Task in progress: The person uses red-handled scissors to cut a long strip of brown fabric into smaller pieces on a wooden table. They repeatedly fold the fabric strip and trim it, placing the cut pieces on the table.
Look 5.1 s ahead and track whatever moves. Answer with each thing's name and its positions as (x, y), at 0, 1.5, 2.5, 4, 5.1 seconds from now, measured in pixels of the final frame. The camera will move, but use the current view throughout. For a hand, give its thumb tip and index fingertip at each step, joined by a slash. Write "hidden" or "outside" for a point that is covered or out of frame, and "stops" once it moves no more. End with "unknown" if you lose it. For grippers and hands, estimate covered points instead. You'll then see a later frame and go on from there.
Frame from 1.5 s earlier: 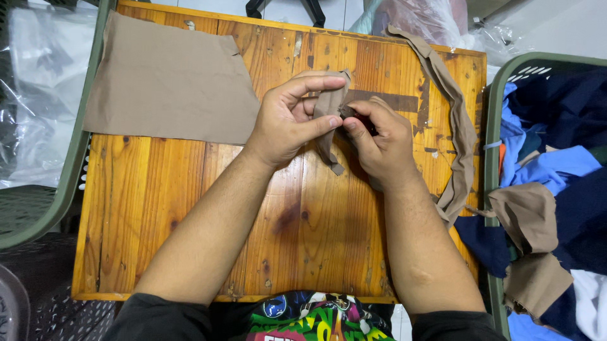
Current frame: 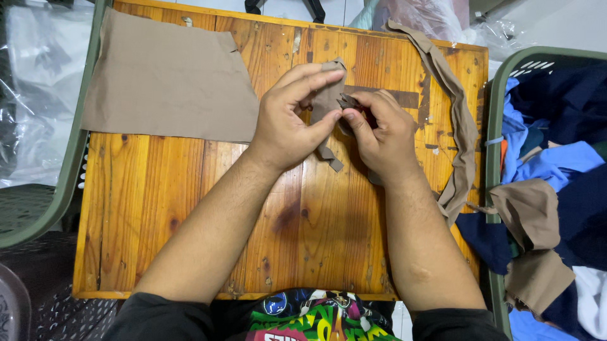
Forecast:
long brown fabric strip: (326, 99) (340, 108) (336, 98) stops
red-handled scissors: (351, 104) (366, 100) (368, 100) (360, 108) (350, 115)
left hand: (346, 109)/(345, 70) (350, 132)/(352, 80) (349, 117)/(347, 69) (338, 121)/(344, 67) (339, 122)/(343, 66)
right hand: (345, 107)/(346, 100) (366, 108)/(362, 99) (362, 100)/(361, 95) (367, 107)/(360, 105) (348, 118)/(346, 123)

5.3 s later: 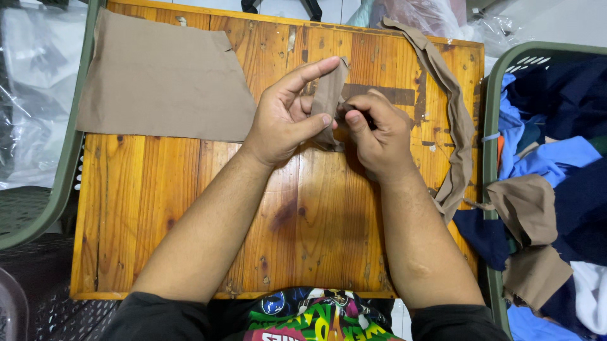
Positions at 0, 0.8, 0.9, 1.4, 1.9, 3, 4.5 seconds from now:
long brown fabric strip: (328, 95) (329, 92) (328, 92) (353, 130) (362, 56) (285, 61) (351, 72)
red-handled scissors: (351, 109) (344, 115) (343, 115) (394, 95) (431, 25) (341, 115) (367, 98)
left hand: (334, 119)/(335, 62) (333, 115)/(333, 58) (334, 115)/(333, 58) (341, 166)/(359, 75) (333, 171)/(325, 129) (274, 17)/outside (319, 106)/(322, 107)
right hand: (348, 112)/(344, 113) (340, 119)/(341, 118) (340, 117)/(341, 120) (366, 90)/(360, 69) (378, 26)/outside (316, 130)/(319, 126) (336, 101)/(351, 89)

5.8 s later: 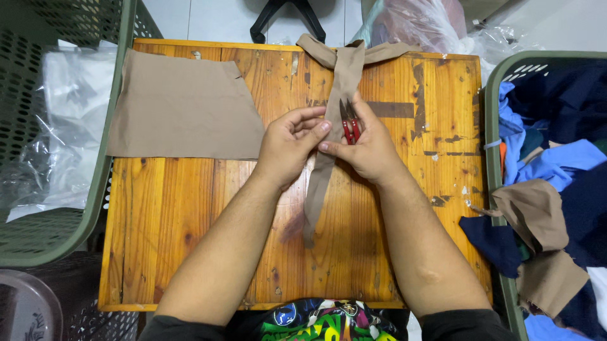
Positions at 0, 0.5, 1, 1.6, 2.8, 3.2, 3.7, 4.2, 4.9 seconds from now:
long brown fabric strip: (343, 87) (338, 87) (337, 89) (331, 89) stops
red-handled scissors: (349, 124) (344, 127) (348, 128) (344, 125) (328, 133) (329, 134) (332, 133) (329, 134) (354, 128)
left hand: (328, 124)/(322, 109) (312, 116)/(314, 112) (322, 124)/(322, 114) (325, 133)/(324, 107) (321, 141)/(325, 115) (322, 143)/(327, 117) (321, 144)/(326, 115) (320, 145)/(327, 116) (320, 140)/(320, 107)
right hand: (319, 146)/(348, 84) (310, 151)/(338, 83) (327, 156)/(345, 93) (352, 128)/(338, 126) (334, 138)/(336, 136) (332, 138)/(336, 139) (337, 137)/(339, 136) (332, 140)/(334, 137) (338, 127)/(343, 116)

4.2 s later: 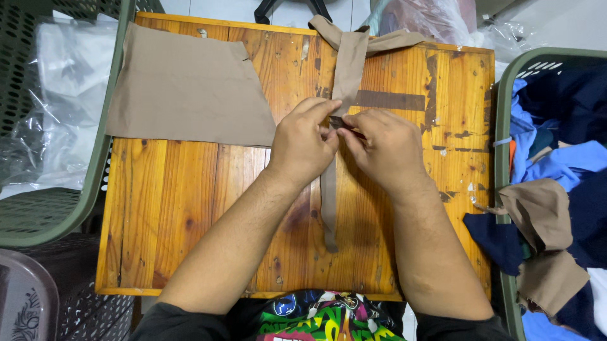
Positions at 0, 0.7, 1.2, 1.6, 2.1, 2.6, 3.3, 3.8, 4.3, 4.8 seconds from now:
long brown fabric strip: (348, 76) (347, 76) (356, 83) (347, 86) (337, 111) (333, 114) (343, 120) (341, 121) (343, 113) (314, 94)
red-handled scissors: (341, 123) (367, 117) (381, 101) (370, 112) (374, 134) (350, 180) (397, 101) (400, 97) (376, 128) (408, 110)
left hand: (331, 134)/(340, 104) (331, 129)/(334, 94) (348, 130)/(337, 96) (314, 100)/(311, 87) (331, 113)/(330, 87) (331, 113)/(331, 92) (357, 137)/(345, 109) (350, 139)/(356, 92) (331, 131)/(340, 78) (272, 95)/(265, 60)
right hand: (344, 129)/(347, 126) (351, 116)/(357, 104) (356, 104)/(363, 111) (344, 124)/(353, 128) (352, 151)/(355, 151) (335, 203)/(336, 200) (360, 109)/(387, 108) (379, 89)/(384, 108) (343, 144)/(353, 134) (393, 113)/(380, 104)

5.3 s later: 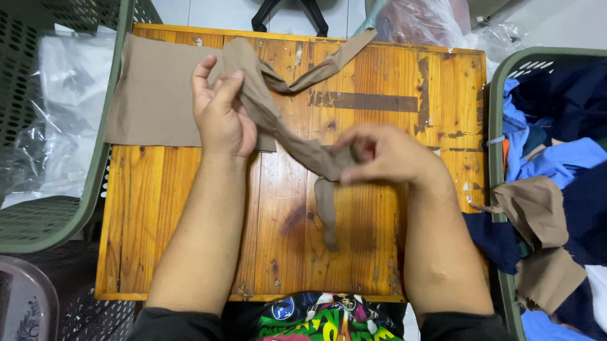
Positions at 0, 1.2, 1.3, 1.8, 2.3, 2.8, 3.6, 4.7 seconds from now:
long brown fabric strip: (270, 118) (283, 114) (296, 109) (311, 82) (299, 102) (278, 124) (300, 105) (303, 106)
red-handled scissors: (366, 150) (376, 119) (382, 109) (406, 101) (367, 115) (346, 153) (406, 108) (387, 109)
left hand: (238, 76)/(211, 60) (216, 63)/(189, 32) (262, 80)/(222, 39) (298, 124)/(302, 129) (304, 101)/(301, 89) (255, 85)/(238, 81) (270, 92)/(286, 90) (296, 95)/(304, 91)
right hand: (343, 183)/(336, 151) (341, 141)/(370, 134) (345, 126)/(374, 124) (360, 102)/(390, 110) (325, 132)/(356, 129) (331, 192)/(348, 167) (367, 141)/(396, 123) (346, 135)/(377, 122)

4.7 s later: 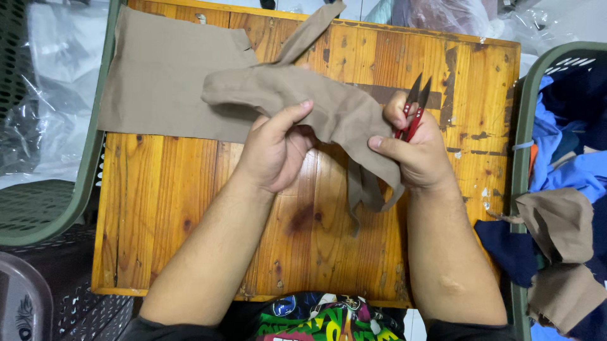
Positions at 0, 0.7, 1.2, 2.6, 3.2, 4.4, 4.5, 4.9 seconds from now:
long brown fabric strip: (318, 104) (298, 119) (298, 113) (291, 114) (289, 111) (294, 117) stops
red-handled scissors: (413, 112) (375, 132) (366, 111) (351, 127) (366, 113) (354, 130) (353, 129) (358, 122)
left hand: (311, 92)/(320, 86) (298, 101)/(295, 83) (328, 119)/(315, 98) (333, 123)/(323, 107) (330, 118)/(328, 110) (339, 129)/(334, 112) (338, 128)/(335, 113) (330, 120)/(326, 114)
right hand: (364, 138)/(400, 125) (341, 157)/(367, 149) (375, 111)/(351, 117) (347, 133)/(347, 126) (376, 118)/(359, 108) (352, 132)/(351, 125) (350, 133)/(350, 126) (365, 124)/(356, 117)

